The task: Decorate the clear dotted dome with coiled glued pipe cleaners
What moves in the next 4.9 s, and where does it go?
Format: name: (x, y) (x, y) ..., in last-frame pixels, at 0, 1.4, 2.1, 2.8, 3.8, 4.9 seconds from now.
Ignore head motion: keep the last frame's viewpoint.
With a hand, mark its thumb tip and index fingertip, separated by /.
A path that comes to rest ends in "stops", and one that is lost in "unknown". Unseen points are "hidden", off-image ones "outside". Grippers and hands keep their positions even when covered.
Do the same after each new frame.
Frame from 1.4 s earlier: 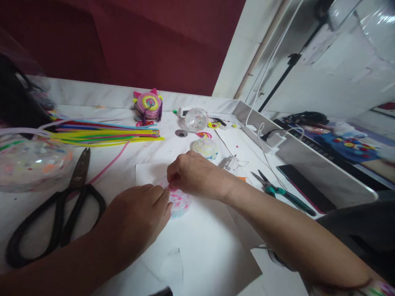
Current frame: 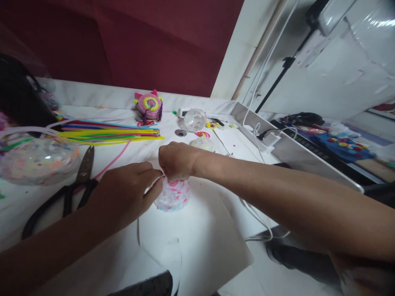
left hand: (158, 177)/(155, 185) (163, 187)/(166, 190) (158, 178)/(162, 181) (160, 183)/(162, 185) (158, 181)/(164, 185) unknown
right hand: (175, 177)/(169, 174) (170, 193)/(172, 180) (173, 186)/(172, 180) (175, 182)/(173, 182) (174, 186)/(172, 187) (183, 179)/(170, 186)

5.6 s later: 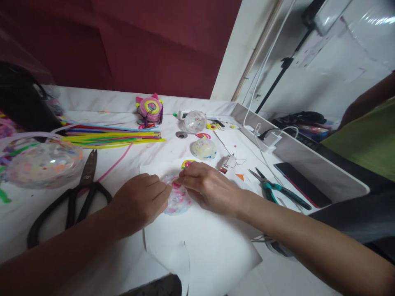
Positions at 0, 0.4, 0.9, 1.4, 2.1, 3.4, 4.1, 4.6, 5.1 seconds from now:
left hand: (169, 191)/(164, 201) (170, 193)/(166, 202) (170, 193)/(166, 203) (171, 194)/(166, 204) (171, 195)/(167, 203) (162, 181)/(162, 190) (168, 180)/(169, 186) (169, 179)/(169, 186) (171, 180)/(163, 193)
right hand: (184, 186)/(178, 191) (186, 190)/(180, 191) (185, 191)/(178, 189) (185, 194)/(177, 189) (185, 193)/(175, 187) (184, 192)/(177, 190) (190, 194)/(173, 188) (190, 194)/(173, 188) (188, 196)/(173, 188)

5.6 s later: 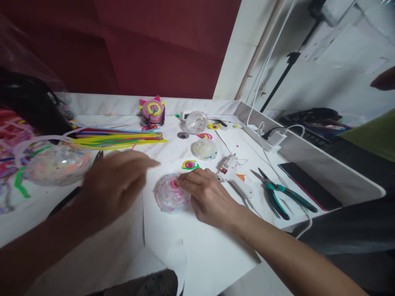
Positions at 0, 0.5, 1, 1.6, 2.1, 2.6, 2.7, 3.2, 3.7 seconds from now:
left hand: (142, 168)/(155, 164) (169, 196)/(174, 188) (167, 195)/(176, 191) (167, 197)/(177, 192) (163, 193)/(172, 186) (161, 193)/(172, 185) (157, 192)/(169, 183) (147, 193)/(160, 191) unknown
right hand: (193, 196)/(175, 187) (190, 196)/(175, 186) (194, 197)/(177, 189) (195, 192)/(178, 187) (199, 186)/(179, 181) (223, 187)/(215, 190) (227, 191)/(220, 196) (225, 173)/(218, 176) (201, 158)/(195, 161)

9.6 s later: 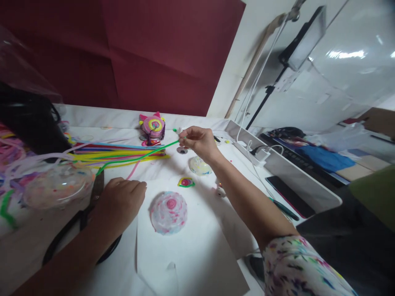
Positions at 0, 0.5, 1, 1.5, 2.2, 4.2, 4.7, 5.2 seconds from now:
green pipe cleaner: (139, 158) (153, 178) (138, 184) (104, 207) (74, 251) (147, 184) stops
light blue pipe cleaner: (125, 147) (125, 147) (125, 147) (125, 147) (125, 147) hidden (115, 146) (109, 143)
right hand: (178, 140)/(180, 138) (189, 173)/(187, 176) (192, 184)/(184, 187) (188, 190)/(180, 193) (174, 187)/(167, 191) unknown

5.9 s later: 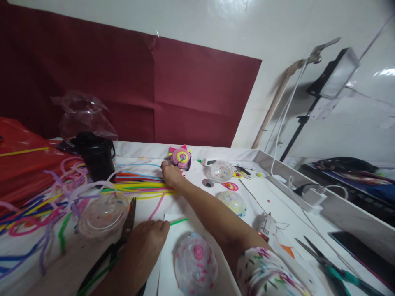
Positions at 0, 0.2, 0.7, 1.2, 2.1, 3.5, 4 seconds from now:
green pipe cleaner: (175, 222) (175, 222) (174, 220) (104, 255) (119, 245) stops
light blue pipe cleaner: (139, 164) (137, 157) (141, 138) (151, 144) (220, 76) (186, 239) (193, 245)
bunch of multicolored pipe cleaners: (144, 184) (144, 184) (144, 184) (144, 184) (147, 190) (153, 193) (153, 193)
left hand: (153, 233)/(163, 235) (153, 232)/(164, 232) (153, 229)/(163, 228) (153, 219)/(161, 217) (160, 198)/(167, 191) (178, 235)/(180, 231) (182, 245)/(189, 238)
right hand: (158, 174)/(161, 168) (155, 168)/(158, 163) (152, 163)/(153, 162) (156, 169)/(157, 172) (211, 131)/(214, 132) (217, 232)/(211, 236) (217, 240)/(205, 244)

